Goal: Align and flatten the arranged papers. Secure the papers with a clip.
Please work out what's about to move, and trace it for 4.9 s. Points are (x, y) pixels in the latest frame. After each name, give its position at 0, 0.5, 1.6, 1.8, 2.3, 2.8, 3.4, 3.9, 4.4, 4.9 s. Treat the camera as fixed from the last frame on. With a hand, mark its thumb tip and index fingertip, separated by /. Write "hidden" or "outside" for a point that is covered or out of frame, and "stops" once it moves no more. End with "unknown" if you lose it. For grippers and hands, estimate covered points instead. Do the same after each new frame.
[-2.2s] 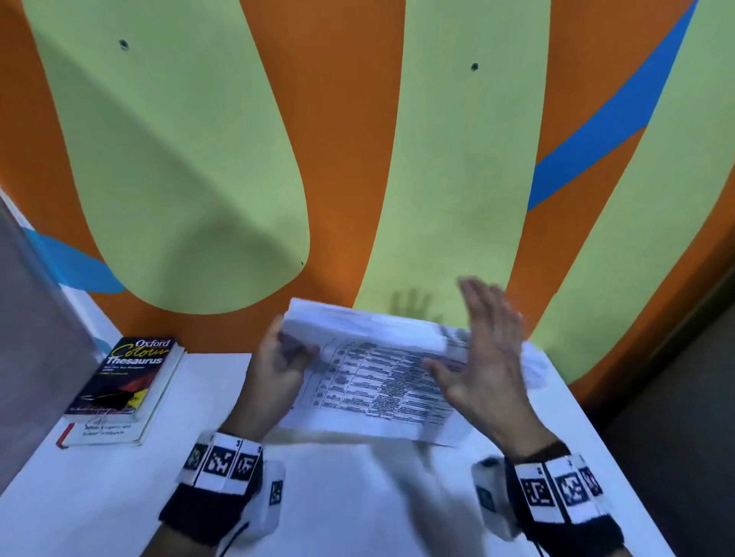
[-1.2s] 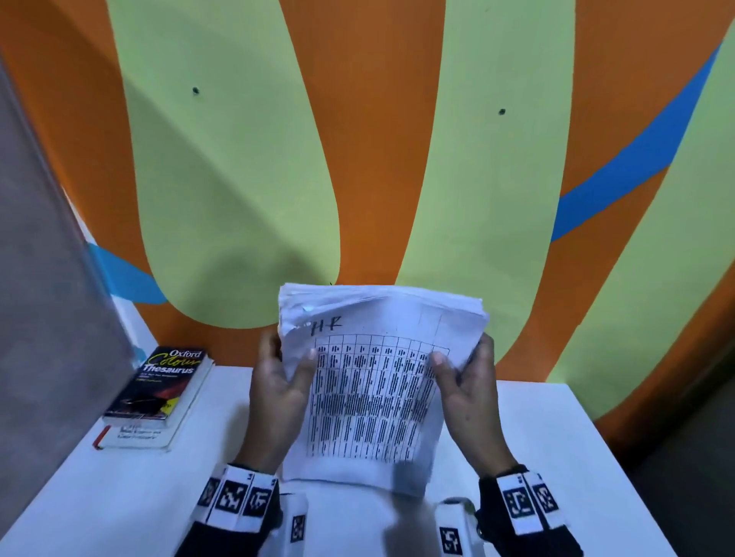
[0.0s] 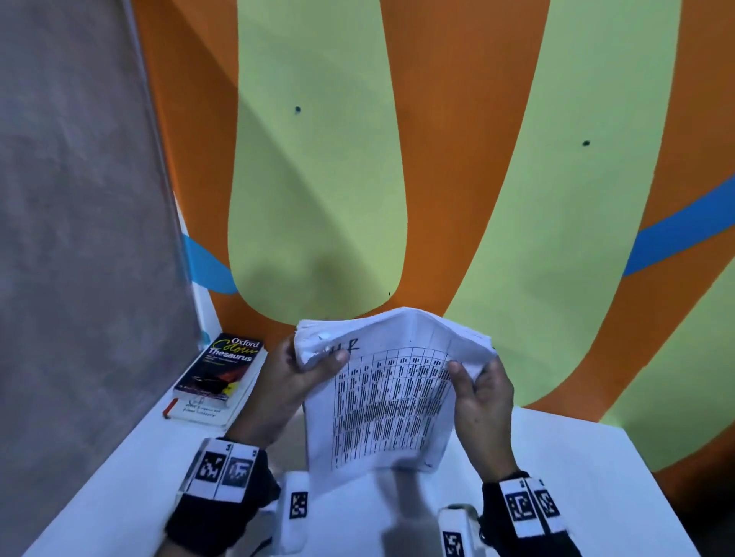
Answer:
stack of printed papers: (388, 396) (227, 442) (16, 413) (31, 413) (200, 386) (379, 405) (415, 415) (415, 418) (419, 427) (419, 427)
black binder clip: (210, 385) hidden (186, 382) (220, 375) (353, 348) (491, 356) (520, 351) (533, 314) (494, 337) (476, 342)
left hand: (351, 355)/(342, 335) (155, 379)/(151, 417) outside outside (168, 329)/(166, 329) (356, 349)/(342, 370) (395, 360)/(383, 379) (389, 365)/(377, 381) (398, 373)/(397, 388) (410, 357)/(398, 384)
right hand: (453, 362)/(463, 365) (290, 351)/(296, 346) (190, 413)/(182, 400) (208, 375)/(212, 385) (352, 344)/(356, 323) (495, 345)/(470, 335) (517, 324)/(505, 311) (543, 318)/(535, 283) (492, 331)/(479, 308) (480, 349)/(468, 314)

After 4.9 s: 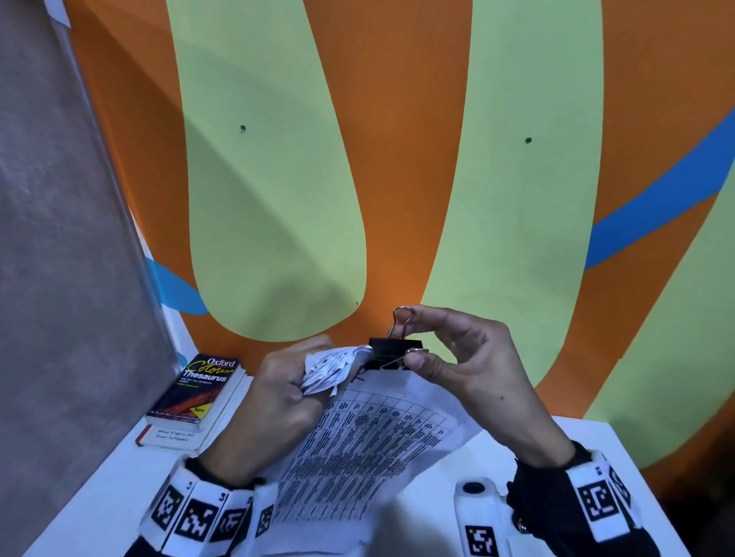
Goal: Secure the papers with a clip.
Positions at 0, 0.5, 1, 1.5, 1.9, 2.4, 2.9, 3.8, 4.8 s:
stack of printed papers: (358, 442) (373, 451) (399, 432) (405, 409) (403, 400) (400, 412) (404, 426) (396, 400) (387, 496)
black binder clip: (394, 353) (417, 357) (413, 327) (391, 322) (397, 318) (412, 335) (414, 363) (393, 318) (382, 385)
left hand: (350, 369)/(335, 399) (385, 370)/(372, 397) (375, 337)/(372, 348) (375, 360)/(360, 360) (372, 372)/(336, 392) (378, 383)/(369, 380) (384, 392)/(387, 381) (359, 365)/(329, 390) (348, 473)/(336, 444)
right hand: (405, 358)/(398, 323) (420, 369)/(415, 319) (451, 382)/(444, 319) (462, 370)/(477, 336) (451, 377)/(491, 336) (389, 338)/(394, 275) (376, 404)/(376, 309) (459, 368)/(475, 331) (451, 508)/(450, 509)

